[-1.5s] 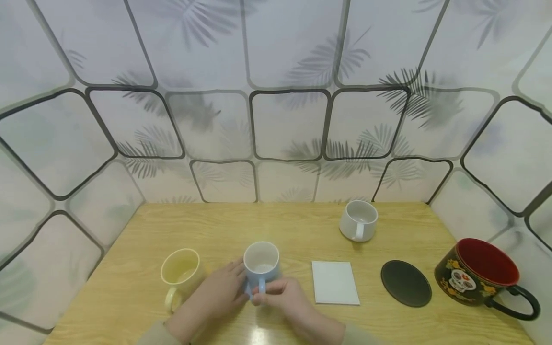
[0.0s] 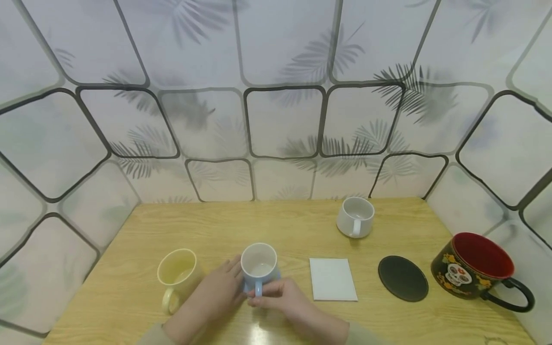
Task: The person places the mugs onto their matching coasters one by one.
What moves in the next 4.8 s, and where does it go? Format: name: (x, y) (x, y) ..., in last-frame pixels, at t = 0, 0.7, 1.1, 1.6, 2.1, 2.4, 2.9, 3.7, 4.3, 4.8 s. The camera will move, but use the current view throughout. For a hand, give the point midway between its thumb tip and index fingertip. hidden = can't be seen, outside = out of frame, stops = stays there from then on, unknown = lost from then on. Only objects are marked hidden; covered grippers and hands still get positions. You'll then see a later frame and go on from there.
left hand: (250, 277) (247, 276) (242, 269) (238, 262) (246, 261) (253, 264) (265, 274) (287, 283) (300, 291) (309, 298)
right hand: (251, 299) (260, 294) (271, 286) (283, 276) (299, 261) (310, 252) (326, 244) (345, 237) (356, 233) (360, 231)

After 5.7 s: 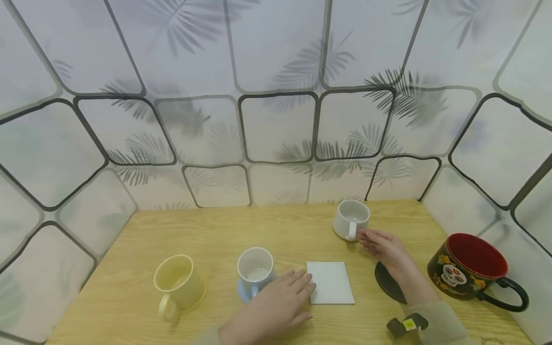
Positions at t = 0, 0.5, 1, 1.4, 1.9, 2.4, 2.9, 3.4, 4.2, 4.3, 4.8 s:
left hand: (313, 299) (316, 295) (315, 290) (314, 288) (314, 287) (314, 286) stops
right hand: (361, 232) (361, 231) (358, 229) (357, 230) (355, 231) (348, 233) (345, 233) stops

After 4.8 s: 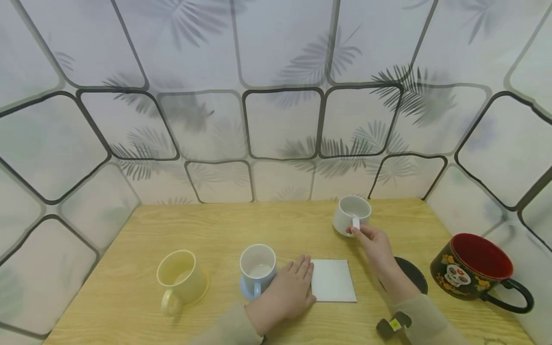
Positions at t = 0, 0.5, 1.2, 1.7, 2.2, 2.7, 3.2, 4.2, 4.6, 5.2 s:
white mug: (352, 216) (349, 218) (345, 228) (343, 235) (344, 245) (341, 254) (339, 260) (337, 267) stops
right hand: (348, 228) (346, 232) (346, 244) (343, 254) (343, 264) (342, 273) (342, 280) (337, 289) stops

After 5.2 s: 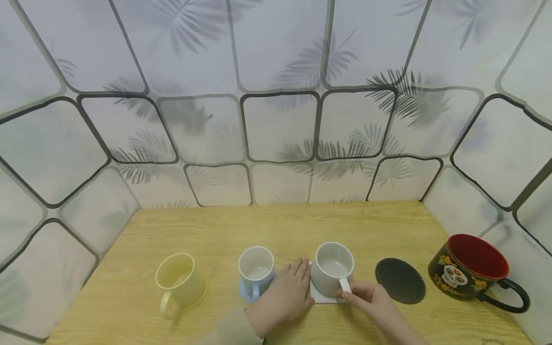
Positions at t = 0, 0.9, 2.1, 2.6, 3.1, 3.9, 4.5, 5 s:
right hand: (338, 292) (348, 289) (377, 269) (391, 264) (405, 260) (436, 261) (458, 262) (473, 259)

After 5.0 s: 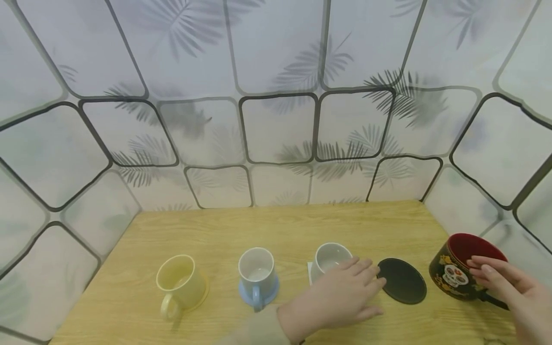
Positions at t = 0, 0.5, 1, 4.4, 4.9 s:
left hand: (383, 296) (393, 301) (403, 304) (385, 280) (386, 280)
right hand: (473, 258) (490, 260) (507, 262) (510, 283) unknown

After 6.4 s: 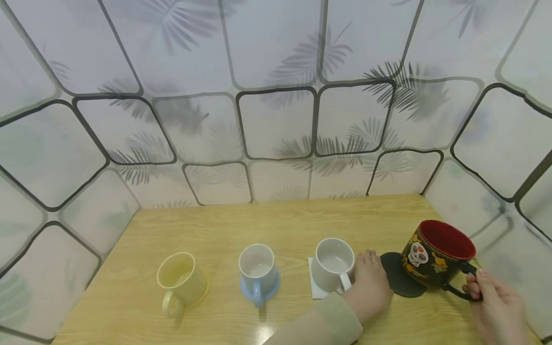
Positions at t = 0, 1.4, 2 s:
large black skull mug with red interior: (437, 255) (415, 258) hidden
right hand: (472, 269) (438, 278) unknown

